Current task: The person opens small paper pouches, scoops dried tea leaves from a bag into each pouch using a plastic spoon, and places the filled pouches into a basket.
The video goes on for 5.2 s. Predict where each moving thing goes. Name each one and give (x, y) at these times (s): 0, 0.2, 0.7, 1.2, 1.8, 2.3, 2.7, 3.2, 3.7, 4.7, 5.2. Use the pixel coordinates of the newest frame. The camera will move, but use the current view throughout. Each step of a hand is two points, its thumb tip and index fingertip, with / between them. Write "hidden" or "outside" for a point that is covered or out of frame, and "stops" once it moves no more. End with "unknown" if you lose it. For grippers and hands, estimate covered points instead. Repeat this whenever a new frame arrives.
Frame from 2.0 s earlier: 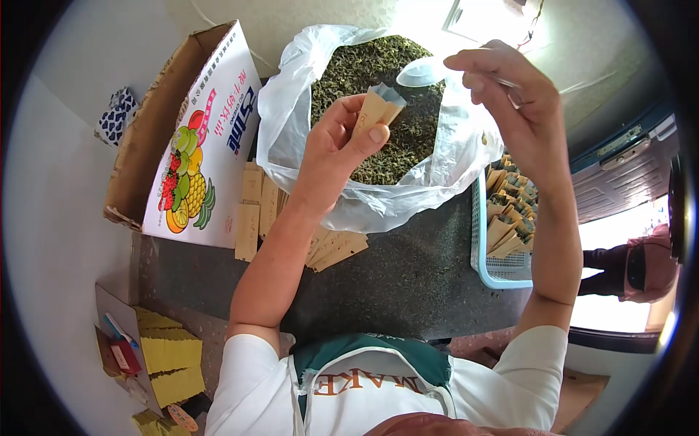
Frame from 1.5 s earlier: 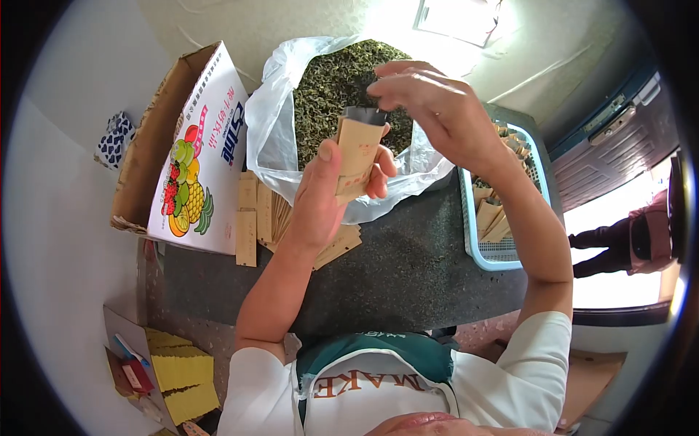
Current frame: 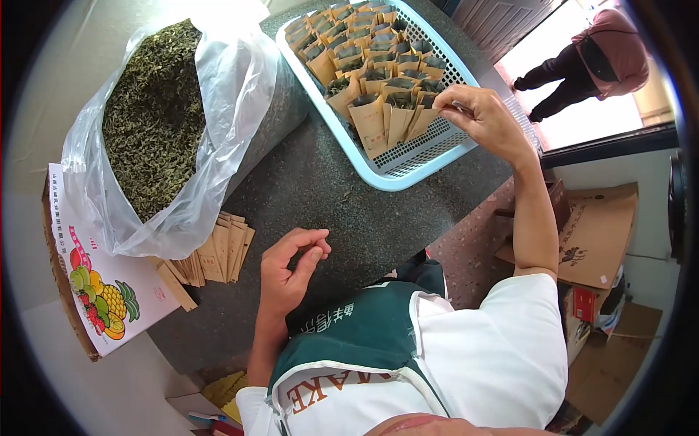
clear plastic spoon: hidden hidden (342, 268) (304, 270) (293, 268) (281, 275) (280, 266) (284, 268) (290, 256) (268, 260) (241, 280)
small brown paper pouch: hidden hidden hidden (212, 259) (208, 257) (205, 277) (250, 272) (271, 269) (265, 269) (240, 279) (237, 295)
left hand: (320, 249)/(325, 234) (314, 253)/(317, 235) (240, 266)/(232, 265) (226, 267)/(202, 254) (220, 267)/(200, 259) (202, 296)/(198, 297) (249, 290)/(239, 294) (265, 285)/(259, 283) (263, 287)/(256, 290) (238, 293)/(226, 304) (275, 306)/(209, 264)
right hand: (445, 112)/(442, 107) (452, 116)/(444, 104) (363, 238)/(329, 241) (300, 237)/(291, 237) (285, 230)/(278, 239) (279, 237)/(275, 260) (289, 239)/(284, 255) (288, 246)/(285, 252) (297, 237)/(292, 245) (282, 251)/(283, 244) (231, 258)/(235, 265)

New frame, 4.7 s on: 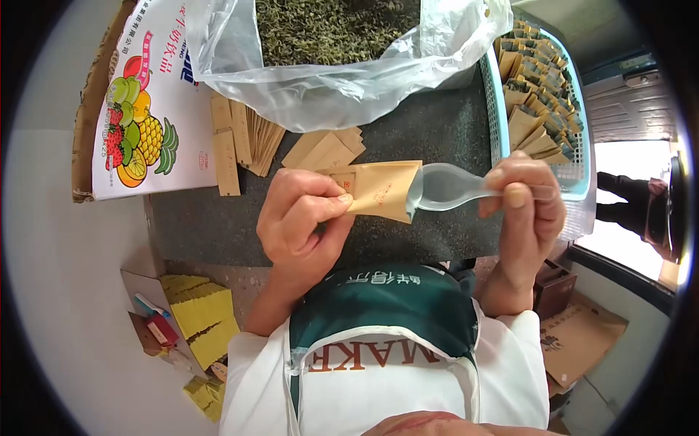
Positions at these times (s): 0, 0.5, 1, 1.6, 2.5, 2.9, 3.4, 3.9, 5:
clear plastic spoon: (470, 189) (441, 192) (428, 159) (433, 164) outside outside outside outside outside
small brown paper pouch: (374, 190) (392, 205) (366, 177) (362, 182) (301, 37) (320, 32) (301, 7) (291, 7) outside
left hand: (350, 204)/(343, 208) (422, 238)/(391, 152) (406, 220)/(367, 131) (392, 199)/(380, 134) (337, 58)/(308, 0) (346, 48)/(317, 6) (330, 23)/outside (315, 28)/outside (339, 1)/outside
right hand: (510, 188)/(492, 182) (467, 163)/(440, 173) (456, 128)/(426, 138) (477, 117)/(442, 139) outside outside unknown

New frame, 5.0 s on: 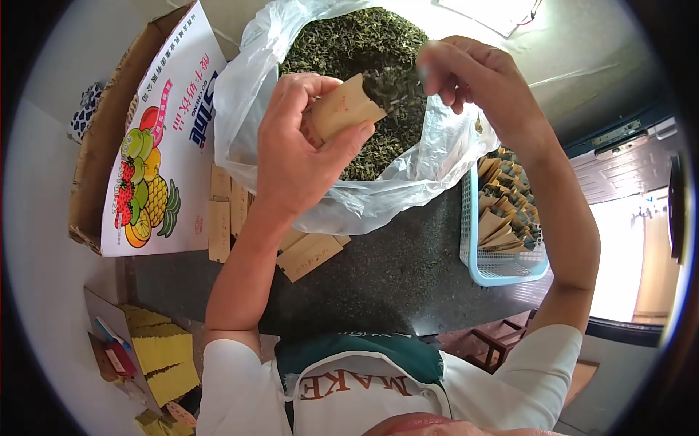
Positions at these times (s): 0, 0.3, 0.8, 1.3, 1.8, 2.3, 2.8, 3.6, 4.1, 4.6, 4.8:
clear plastic spoon: (411, 81) (392, 85) (406, 40) (349, 85) (398, 60) (387, 57) (395, 111) (413, 48) (383, 45) (373, 55) (428, 24)
small brown paper pouch: (342, 111) (361, 105) (345, 96) (304, 107) (331, 101) (349, 83) (327, 87) (337, 92) (345, 88) (351, 85) (339, 89)
left hand: (363, 126)/(337, 94) (381, 122)/(358, 93) (368, 110)/(339, 82) (331, 123)/(298, 89) (357, 115)/(324, 85) (376, 97)/(344, 74) (352, 104)/(325, 62) (364, 110)/(338, 70) (375, 102)/(348, 65) (374, 94)/(362, 60) (355, 82)/(358, 53)
right hand: (440, 47)/(422, 69) (404, 70)/(394, 79) (444, 45)/(427, 33) (361, 66)/(354, 78) (426, 30)/(410, 50) (403, 38)/(390, 47) (397, 90)/(405, 99) (445, 13)/(426, 28) (414, 38)/(408, 25) (420, 58)/(396, 48) (468, 29)/(449, 18)

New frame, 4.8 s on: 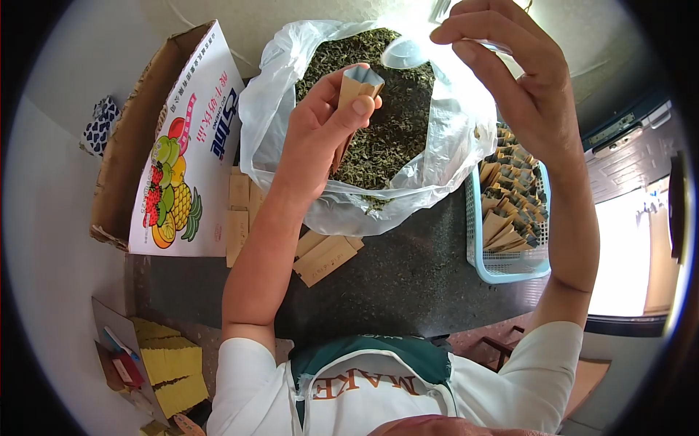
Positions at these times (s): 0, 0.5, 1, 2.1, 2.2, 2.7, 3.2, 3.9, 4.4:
clear plastic spoon: (426, 48) (465, 152) (618, 262) hidden hidden hidden hidden hidden (484, 279)
small brown paper pouch: (355, 104) (407, 182) (583, 241) (514, 249) hidden hidden hidden hidden hidden
plastic bag of tea leaves: (371, 129) (371, 129) (371, 129) (371, 129) (371, 129) (364, 123) (376, 134) (369, 111) (369, 111)
left hand: (369, 97)/(369, 73) (401, 164)/(433, 150) (472, 287)/(484, 259) (349, 254)/(352, 243) (341, 248)/(346, 239) (353, 203)/(353, 179) (363, 220)/(352, 201) (337, 260)/(324, 251) (324, 259)/(323, 253)
right hand: (458, 50)/(442, 42) (447, 168)/(441, 145) (602, 252)/(601, 247) (528, 241)/(531, 227) (471, 251)/(473, 228) (440, 140)/(444, 133) (443, 198)/(445, 189) (486, 242)/(476, 218) (540, 261)/(494, 242)

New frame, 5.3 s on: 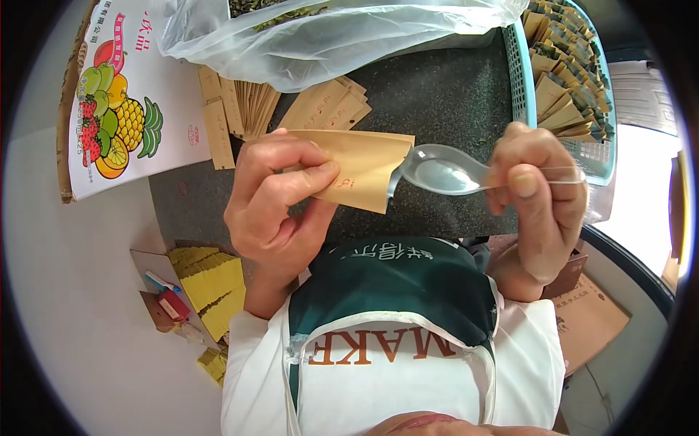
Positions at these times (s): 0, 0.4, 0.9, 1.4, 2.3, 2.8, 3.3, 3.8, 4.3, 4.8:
clear plastic spoon: (481, 174) (426, 182) (535, 165) hidden outside outside outside hidden hidden outside
small brown paper pouch: (352, 168) (379, 191) (429, 163) outside outside outside outside outside outside outside
left hand: (341, 174)/(331, 169) (407, 238)/(381, 135) (458, 215)/(448, 56) outside outside outside outside outside outside outside
right hand: (512, 168)/(494, 178) (436, 195)/(438, 185) (553, 172)/(547, 165) unknown

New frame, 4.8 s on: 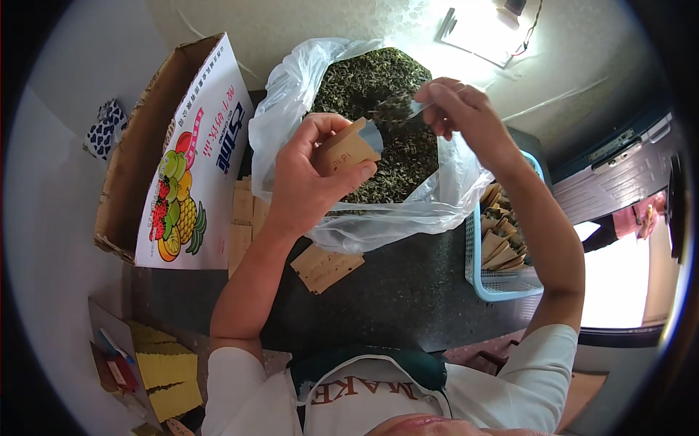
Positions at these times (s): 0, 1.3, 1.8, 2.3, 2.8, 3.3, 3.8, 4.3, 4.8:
clear plastic spoon: (415, 108) (399, 125) (411, 111) (419, 102) (399, 144) (418, 101) (429, 94) (399, 139) hidden
small brown paper pouch: (347, 150) (370, 143) (363, 144) (359, 145) (373, 150) (366, 139) (372, 133) (363, 171) (392, 196)
left hand: (372, 166)/(352, 131) (394, 159)/(374, 127) (390, 163)/(366, 122) (387, 162)/(363, 126) (398, 161)/(376, 134) (396, 150)/(368, 122) (387, 134)/(378, 113) (403, 183)/(389, 125) (428, 215)/(423, 168)
right hand: (433, 84)/(420, 104) (427, 138)/(413, 127) (371, 123)/(376, 128) (435, 84)/(422, 96) (400, 129)/(397, 137) (439, 105)/(432, 92) (451, 106)/(438, 91) (406, 131)/(396, 129) (497, 178)/(488, 161)

